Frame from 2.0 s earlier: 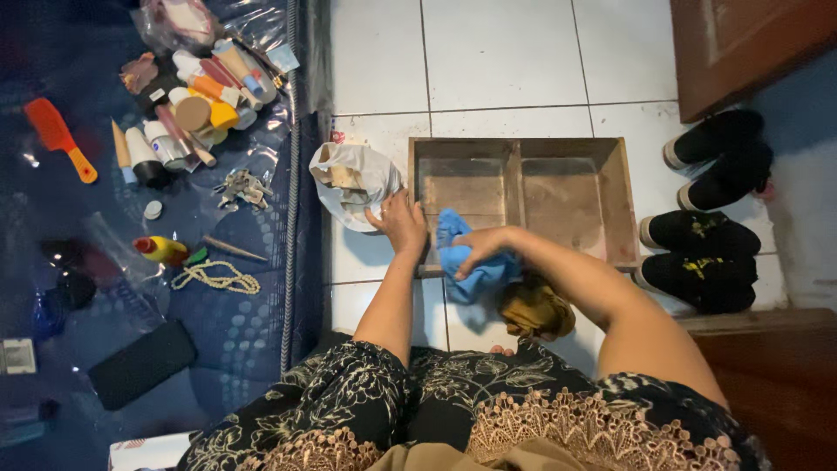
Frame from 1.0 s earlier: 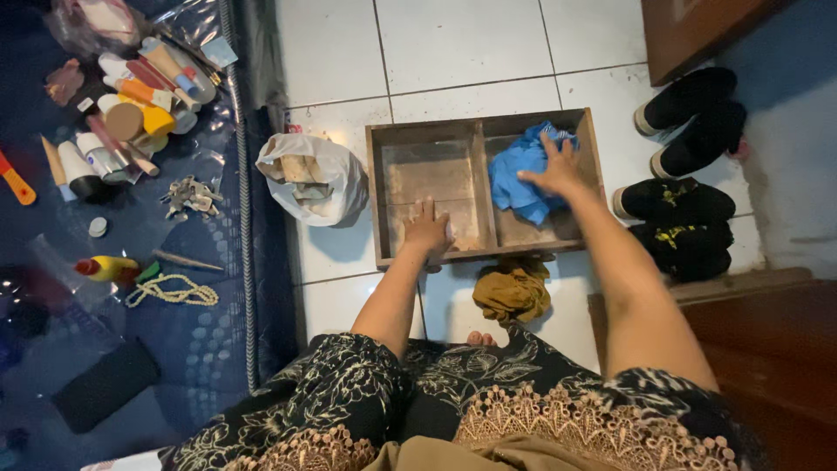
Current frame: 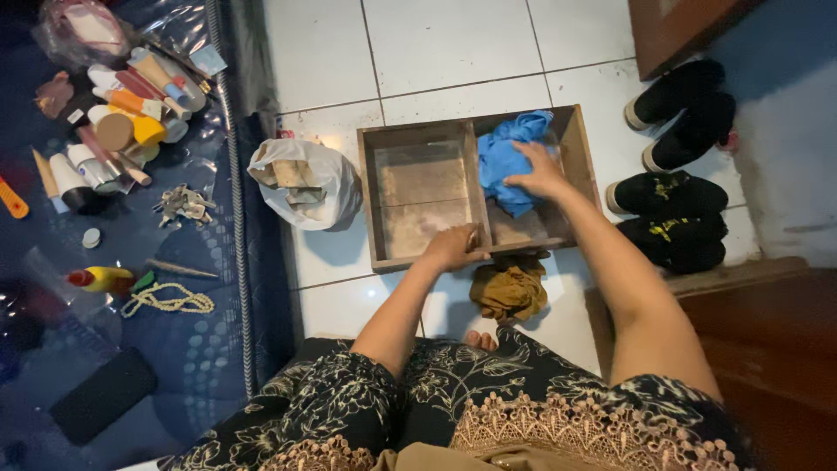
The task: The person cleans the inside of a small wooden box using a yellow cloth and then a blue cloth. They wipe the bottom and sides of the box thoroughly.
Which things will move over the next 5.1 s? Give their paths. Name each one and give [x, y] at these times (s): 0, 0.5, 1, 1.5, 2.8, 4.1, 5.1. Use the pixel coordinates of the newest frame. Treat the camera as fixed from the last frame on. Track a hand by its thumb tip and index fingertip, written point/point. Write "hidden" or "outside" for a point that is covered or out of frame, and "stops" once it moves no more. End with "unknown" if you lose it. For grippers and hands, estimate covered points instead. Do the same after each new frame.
blue cloth: [509, 160] [522, 182] [540, 212] [530, 233] [474, 238] [455, 161] [145, 348]
left hand: [486, 258]/[475, 232] [491, 258]/[476, 228] [491, 256]/[471, 251] [487, 254]/[468, 248] [380, 208]/[366, 181] [437, 165]/[421, 109] [159, 358]/[115, 326]
right hand: [506, 184]/[515, 142] [496, 208]/[489, 186] [544, 205]/[531, 187] [531, 258]/[525, 232] [488, 261]/[461, 228] [463, 167]/[457, 138] [197, 358]/[146, 345]

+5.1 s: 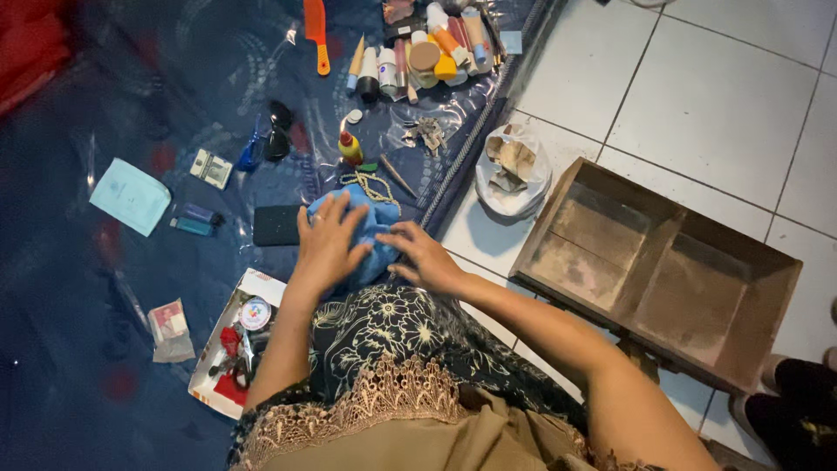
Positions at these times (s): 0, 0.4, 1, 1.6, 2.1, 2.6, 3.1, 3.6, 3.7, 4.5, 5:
blue cloth: [360, 235] [354, 240] [401, 225] stops
left hand: [367, 250]/[363, 208] [362, 259]/[353, 211] [504, 150]/[514, 144] [426, 37]/[424, 37] [375, 62]/[371, 57] [484, 22]/[478, 26] [538, 125]/[552, 95] [553, 236]/[546, 168] [554, 250]/[535, 184] [542, 164]/[593, 189] [670, 343]/[669, 323]
right hand: [390, 270]/[376, 236] [394, 276]/[369, 239] [513, 184]/[515, 183] [515, 214]/[513, 208] [504, 221]/[504, 214] [547, 190]/[546, 198] [598, 197]/[619, 117] [569, 142]/[571, 90] [566, 133]/[562, 97] [520, 213]/[548, 171] [581, 219]/[609, 184]

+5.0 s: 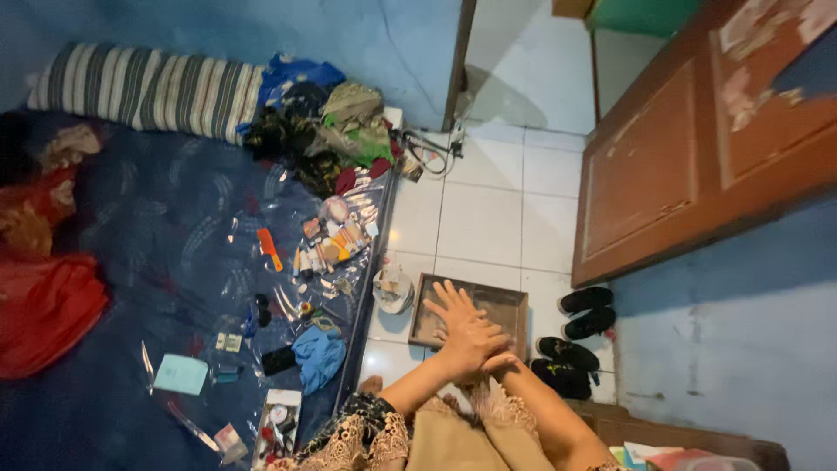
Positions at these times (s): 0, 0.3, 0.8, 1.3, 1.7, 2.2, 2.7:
left hand: [509, 357]/[507, 343] [482, 313]/[481, 305] [452, 272]/[464, 224] [569, 233]/[566, 216] [573, 133]/[580, 165] [601, 73]/[626, 113] [650, 175]/[658, 156]
right hand: [440, 326]/[427, 299] [452, 327]/[451, 298] [462, 279]/[473, 231] [509, 229]/[507, 210] [574, 158]/[597, 125] [577, 150]/[618, 111] [676, 155]/[696, 122]

